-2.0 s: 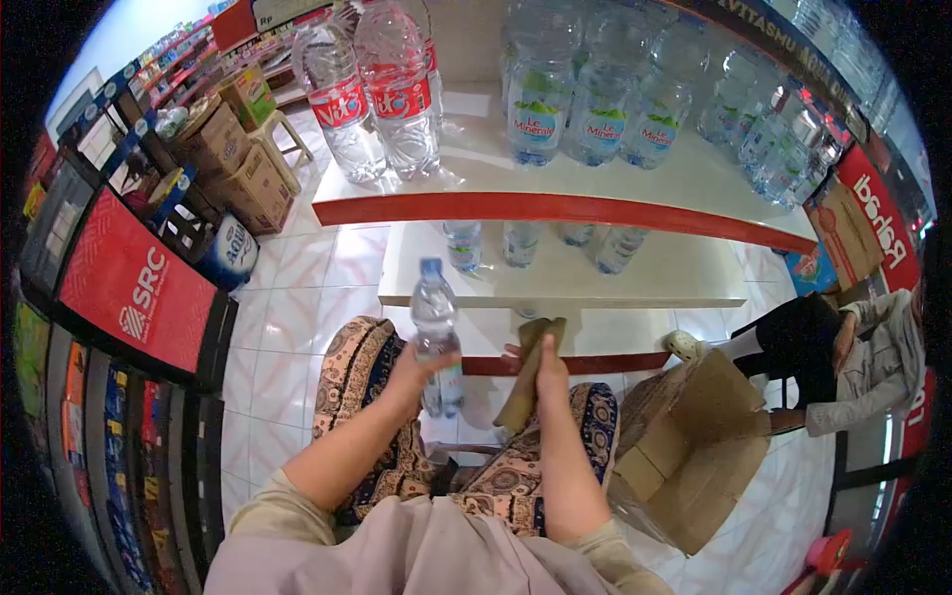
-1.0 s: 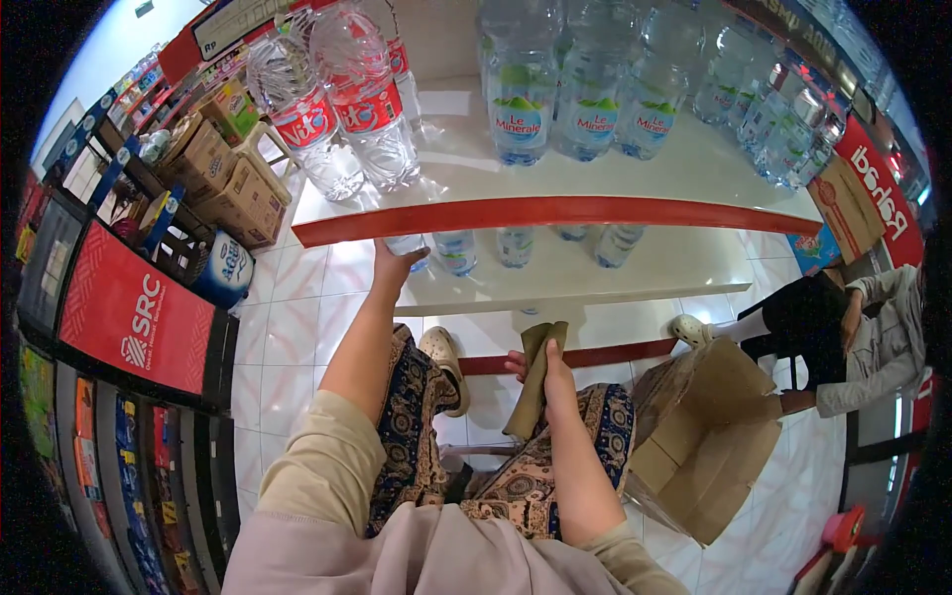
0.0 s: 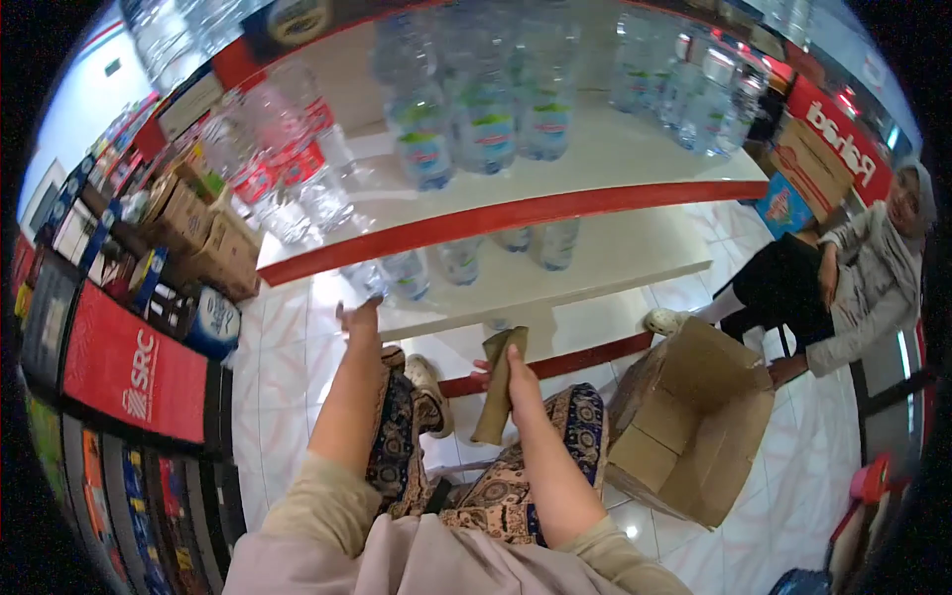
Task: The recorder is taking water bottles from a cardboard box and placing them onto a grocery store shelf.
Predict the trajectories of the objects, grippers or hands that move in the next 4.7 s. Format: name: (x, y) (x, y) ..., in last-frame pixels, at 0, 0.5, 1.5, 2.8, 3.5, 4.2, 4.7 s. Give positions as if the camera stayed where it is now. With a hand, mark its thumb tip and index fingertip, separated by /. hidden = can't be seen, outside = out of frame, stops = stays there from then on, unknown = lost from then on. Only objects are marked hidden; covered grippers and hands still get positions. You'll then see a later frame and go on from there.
folded olive-brown cloth: (498, 384) (502, 408) (522, 396) (560, 376) (551, 364) (548, 388) (534, 392)
small blue-capped water bottle: (632, 67) (632, 67) (632, 67) (521, 409) (484, 418) (497, 403) (497, 388)
left hand: (374, 293)/(346, 300) (665, 230)/(656, 175) (665, 104)/(616, 71) (504, 461)/(515, 432) (473, 442)/(486, 447) (471, 448)/(481, 411) (486, 439)/(496, 408)
right hand: (516, 344)/(492, 352) (525, 356)/(502, 362) (533, 370)/(523, 369) (602, 360)/(557, 343) (571, 342)/(548, 346) (583, 346)/(545, 342) (566, 351)/(538, 346)

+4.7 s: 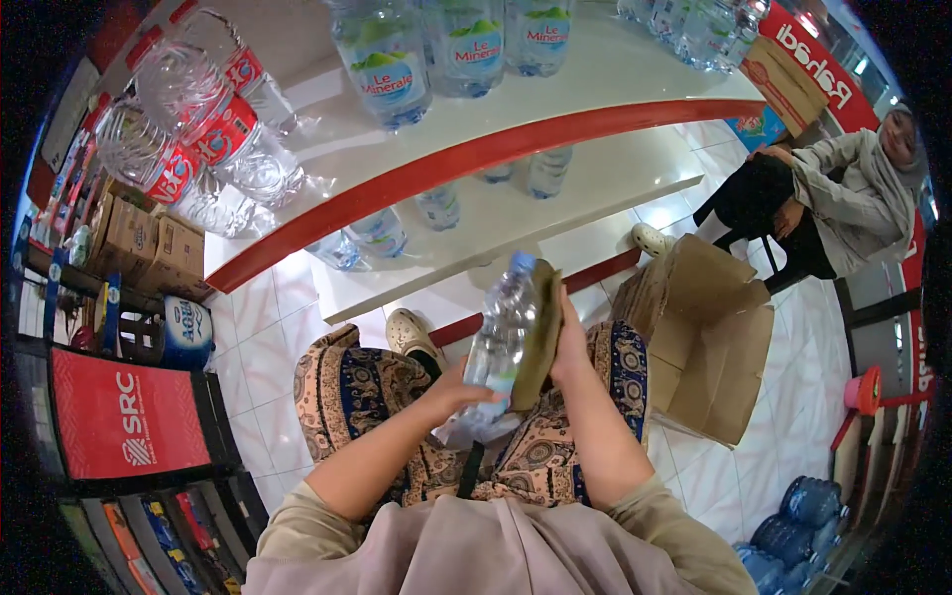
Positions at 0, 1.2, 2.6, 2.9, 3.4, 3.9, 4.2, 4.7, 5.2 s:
folded olive-brown cloth: (538, 336) (541, 303) (529, 341) (527, 342) (523, 382) (518, 347) (514, 347) (553, 331) (538, 358)
small blue-capped water bottle: (500, 342) (581, 379) (501, 194) (489, 186) (505, 187) stops
small blue-capped water bottle: (706, 27) (706, 27) (706, 27) (706, 27) (706, 27) (705, 36) (699, 26) (691, 163) (568, 255)
left hand: (501, 401)/(500, 361) (569, 372)/(593, 362) (518, 184)/(483, 147) (512, 186)/(462, 155) (608, 252)/(562, 187) (719, 61)/(676, 6) (703, 46)/outside (699, 244)/(667, 161) (583, 316)/(550, 251)
right hand: (566, 287)/(532, 284) (562, 300)/(522, 314) (555, 300)/(520, 309) (554, 302)/(520, 310) (553, 304)/(518, 312) (541, 302)/(508, 314) (537, 298)/(504, 314) (601, 288)/(551, 280) (583, 296)/(552, 292)

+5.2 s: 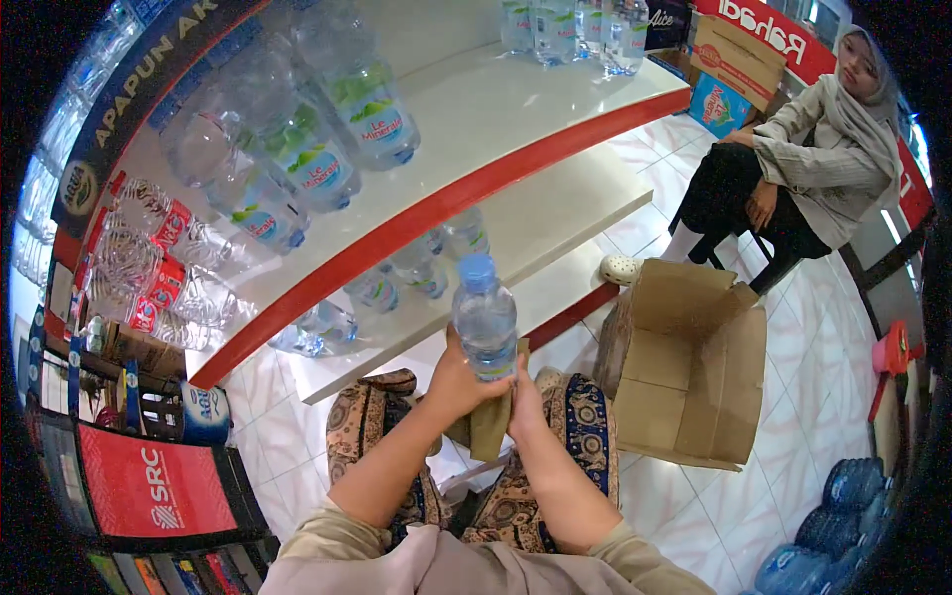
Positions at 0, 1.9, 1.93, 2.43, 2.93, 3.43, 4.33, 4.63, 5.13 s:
folded olive-brown cloth: (489, 419) (529, 404) (530, 402) (512, 390) (510, 385) (505, 387) (500, 392) (515, 377) (504, 387)
small blue-capped water bottle: (485, 323) (490, 397) (489, 396) (510, 306) (538, 193) (508, 189) (520, 206) stops
small blue-capped water bottle: (553, 30) (553, 30) (553, 30) (553, 30) (553, 30) (553, 30) (553, 30) (549, 13) (565, 56)
left hand: (513, 379)/(472, 320) (453, 424)/(499, 434) (456, 422)/(501, 431) (513, 357)/(493, 317) (569, 212)/(533, 177) (533, 207)/(490, 171) (581, 60)/(519, 11) (573, 36)/(510, 13) (602, 81)/(553, 64)
right hand: (525, 354)/(498, 353) (537, 351)/(482, 349) (539, 348)/(487, 345) (568, 355)/(540, 344) (558, 352)/(522, 347) (549, 351)/(513, 347) (541, 353)/(506, 350) (547, 351)/(514, 348) (547, 348)/(512, 344)

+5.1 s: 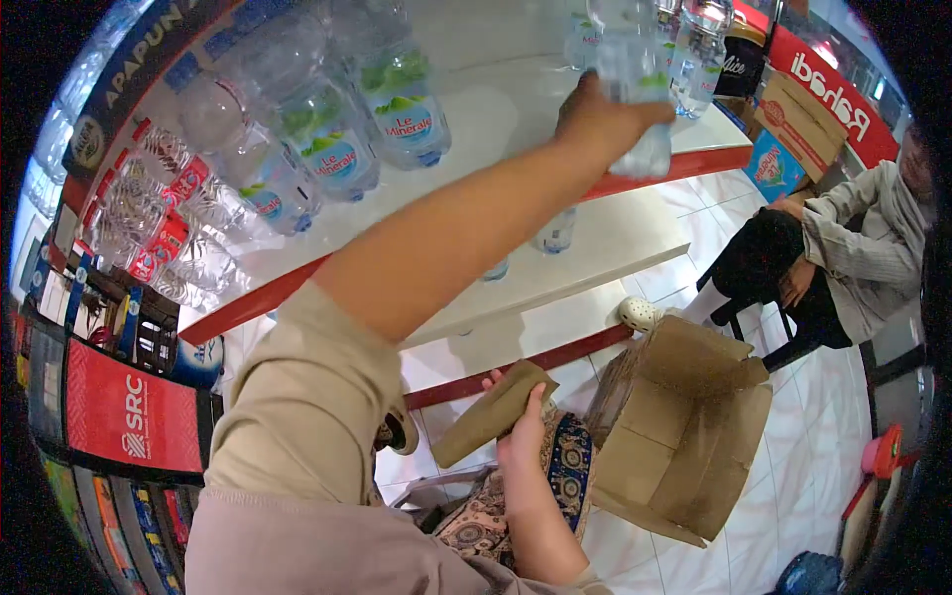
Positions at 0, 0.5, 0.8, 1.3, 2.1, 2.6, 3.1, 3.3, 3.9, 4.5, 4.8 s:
folded olive-brown cloth: (492, 412) (482, 454) (459, 462) (463, 476) (479, 442) (483, 446) (497, 448) (504, 448) (498, 446) (475, 438) (467, 427)
small blue-capped water bottle: (632, 86) (499, 353) (487, 353) (486, 404) (456, 409) (476, 415) (458, 433) (467, 430) (446, 429) (459, 406) (446, 407)
left hand: (665, 122)/(618, 92) (517, 421)/(497, 360) (494, 412)/(467, 362) (472, 434)/(451, 377) (437, 437)/(464, 431) (462, 446)/(453, 413) (413, 435)/(453, 463) (437, 437)/(459, 433) (428, 458)/(449, 414) (442, 457)/(452, 401) (453, 448)/(451, 388)
right hand: (545, 384)/(512, 371) (553, 394)/(521, 374) (506, 389)/(487, 382) (479, 395)/(465, 390) (534, 389)/(473, 366) (519, 377)/(504, 377) (557, 384)/(515, 369) (558, 380)/(523, 374) (533, 371)/(506, 382) (502, 381)/(478, 366) (448, 401)/(465, 379)

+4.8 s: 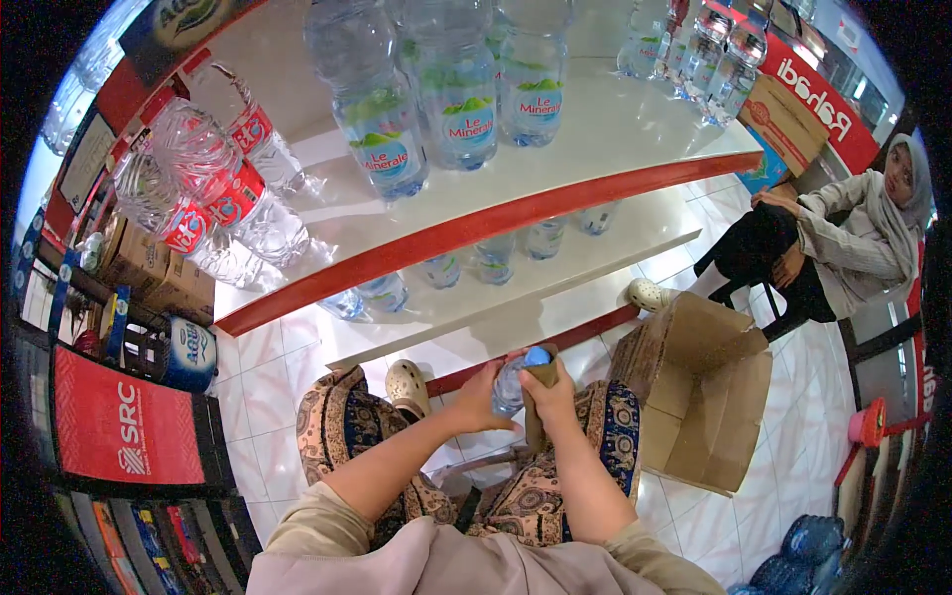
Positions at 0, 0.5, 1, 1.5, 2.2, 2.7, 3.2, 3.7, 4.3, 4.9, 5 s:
small blue-capped water bottle: (515, 382) (500, 359) (425, 303) (412, 288) (419, 290) (420, 292) (417, 288) (415, 284) (393, 296) (395, 288) (401, 285)
left hand: (516, 423)/(508, 365) (497, 388)/(489, 341) (449, 331)/(417, 292) (442, 299)/(402, 270) (441, 312)/(389, 286) (456, 316)/(391, 291) (449, 308)/(373, 290) (446, 307)/(369, 275) (417, 303)/(374, 279) (418, 285)/(392, 259) (419, 282)/(394, 258)
right hand: (521, 374)/(530, 353) (562, 373)/(548, 338) (562, 354)/(541, 336) (557, 357)/(535, 340) (556, 359)/(532, 341) (557, 357)/(534, 342) (558, 357)/(534, 342) (560, 355)/(536, 340) (554, 359)/(530, 344) (550, 362)/(529, 349) (550, 363)/(533, 352)

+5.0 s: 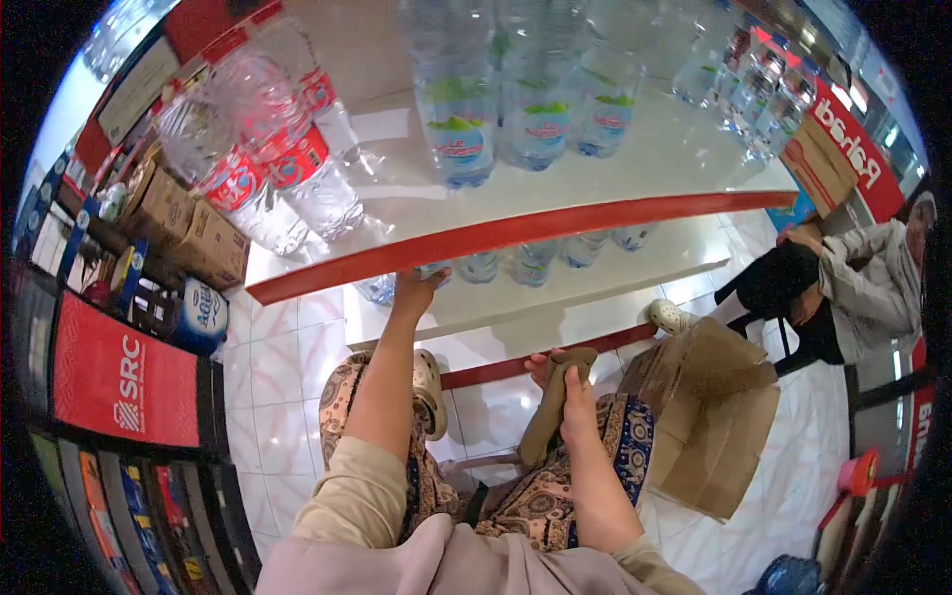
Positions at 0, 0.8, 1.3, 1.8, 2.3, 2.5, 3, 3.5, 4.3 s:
folded olive-brown cloth: (549, 405) (546, 410) (556, 392) (559, 389) (562, 404) (529, 442) (513, 428) (556, 407) (572, 408)
small blue-capped water bottle: (701, 65) (701, 65) (701, 65) (692, 54) (694, 243) (581, 352) (540, 331) (516, 421) (540, 409)
left hand: (447, 272)/(425, 245) (628, 305)/(628, 262) (702, 92)/(665, 40) (699, 92)/(651, 44) (701, 327)/(683, 251) (590, 412)/(575, 347) (533, 380)/(502, 329) (515, 448)/(523, 432) (532, 434)/(525, 404)
right hand: (571, 366)/(554, 354) (581, 353)/(560, 347) (592, 348)/(564, 342) (597, 347)/(566, 341) (620, 353)/(576, 336) (594, 363)/(562, 349) (549, 364)/(518, 365) (578, 351)/(539, 343) (585, 362)/(560, 364)

